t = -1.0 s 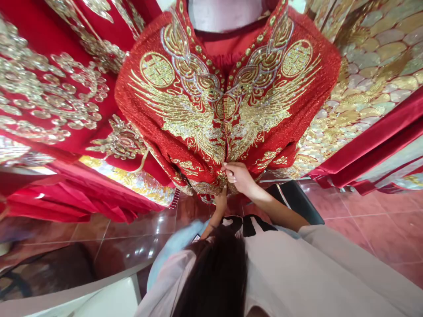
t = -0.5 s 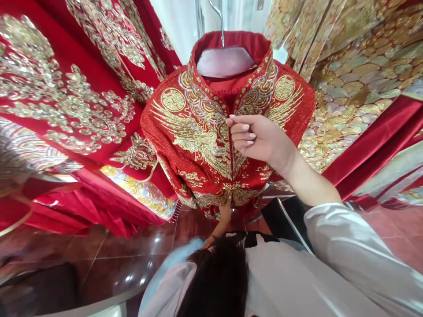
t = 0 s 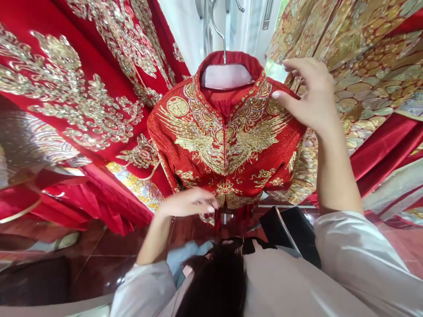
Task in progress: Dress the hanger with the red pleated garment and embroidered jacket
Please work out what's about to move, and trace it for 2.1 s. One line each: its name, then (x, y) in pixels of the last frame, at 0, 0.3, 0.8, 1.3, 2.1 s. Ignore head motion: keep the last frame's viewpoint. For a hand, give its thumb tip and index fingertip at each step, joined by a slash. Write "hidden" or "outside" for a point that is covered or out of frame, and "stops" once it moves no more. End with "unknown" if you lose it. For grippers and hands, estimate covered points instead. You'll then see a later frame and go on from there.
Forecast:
left hand: (207, 198)/(199, 199) (193, 79)/(184, 94) (197, 86)/(180, 99) (167, 110)/(170, 115) (173, 117)/(168, 123)
right hand: (271, 97)/(278, 70) (274, 87)/(287, 104) (272, 82)/(266, 98) (293, 110)/(279, 104) (227, 120)/(226, 121)

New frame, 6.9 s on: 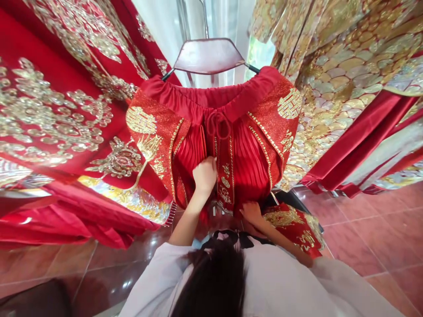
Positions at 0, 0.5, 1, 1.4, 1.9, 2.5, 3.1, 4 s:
red pleated skirt: (217, 145) (217, 145) (214, 149) (218, 154) (219, 153) (217, 153) (218, 151) (219, 148)
left hand: (214, 161)/(212, 166) (221, 192)/(216, 189) (216, 201)/(211, 200) (208, 128)/(209, 131) (199, 107)/(201, 124) (215, 121)/(213, 118) (216, 125)/(210, 122) (215, 115)/(211, 121)
right hand: (241, 209)/(244, 208) (228, 129)/(219, 116) (223, 120)/(216, 118) (222, 118)/(219, 119) (220, 117)/(217, 120) (217, 120)/(218, 121) (218, 119)/(217, 124) (220, 112)/(216, 117)

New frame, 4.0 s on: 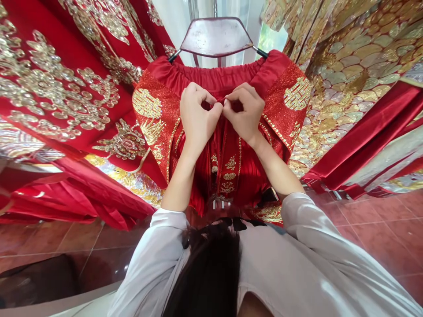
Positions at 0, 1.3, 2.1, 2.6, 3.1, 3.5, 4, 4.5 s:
red pleated skirt: (221, 137) (219, 130) (222, 127) (223, 129) (224, 132) (223, 133) (221, 138) (217, 133)
left hand: (219, 102)/(215, 108) (215, 115)/(212, 118) (215, 129)/(222, 122) (217, 148)/(213, 144) (213, 154)/(209, 162) (199, 152)/(192, 161) (183, 99)/(167, 98) (121, 78)/(122, 78)
right hand: (224, 99)/(220, 105) (237, 97)/(227, 112) (232, 168)/(217, 160) (248, 201)/(245, 203) (215, 155)/(215, 158) (223, 184)/(227, 192) (251, 91)/(269, 96) (313, 55)/(310, 67)

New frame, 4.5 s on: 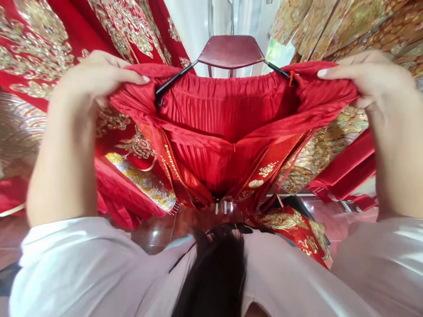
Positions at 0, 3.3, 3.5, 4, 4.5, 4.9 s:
red pleated skirt: (226, 137) (226, 151) (224, 153) (229, 146) (226, 144) (223, 141)
left hand: (146, 86)/(146, 86) (210, 97)/(206, 100) (254, 83)/(249, 75) (286, 66)/(265, 66) (285, 62)/(263, 62) (226, 16)/(221, 8)
right hand: (319, 68)/(317, 78) (303, 88)/(300, 112) (303, 91)/(294, 114) (310, 99)/(299, 93) unknown

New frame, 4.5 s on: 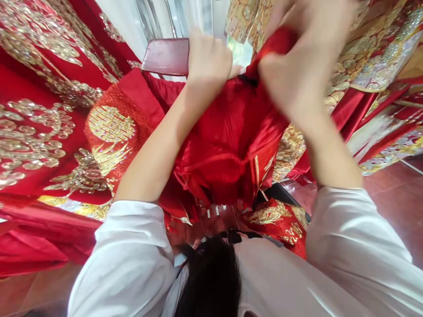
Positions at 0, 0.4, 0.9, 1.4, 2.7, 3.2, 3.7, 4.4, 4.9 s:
clothes hanger with metal hook: (177, 57) (174, 56) (174, 56) (174, 56) (174, 56) (174, 56) (174, 56) (169, 56) (169, 59)
left hand: (242, 64)/(221, 63) (154, 15)/(152, 4) (126, 68)/(125, 101) (124, 65)/(129, 96) (136, 78)/(139, 82) (123, 81)/(114, 108) (177, 55)/(177, 38) (229, 63)/(222, 62) (228, 64)/(226, 64)

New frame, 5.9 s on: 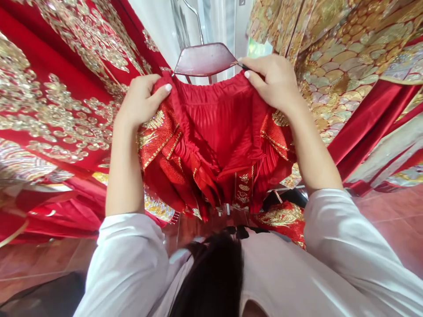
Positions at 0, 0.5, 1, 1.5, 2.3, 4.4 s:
red pleated skirt: (217, 148) (216, 139) (218, 136) (220, 143) (215, 137) (219, 135)
left hand: (170, 84)/(160, 93) (206, 164)/(202, 169) (217, 158)/(213, 164) (176, 101)/(173, 89) (196, 158)/(195, 156) unknown
right hand: (247, 74)/(241, 68) (248, 154)/(258, 165) (225, 152)/(234, 160) (180, 74)/(176, 69) (208, 141)/(206, 140) (218, 168)/(216, 176)

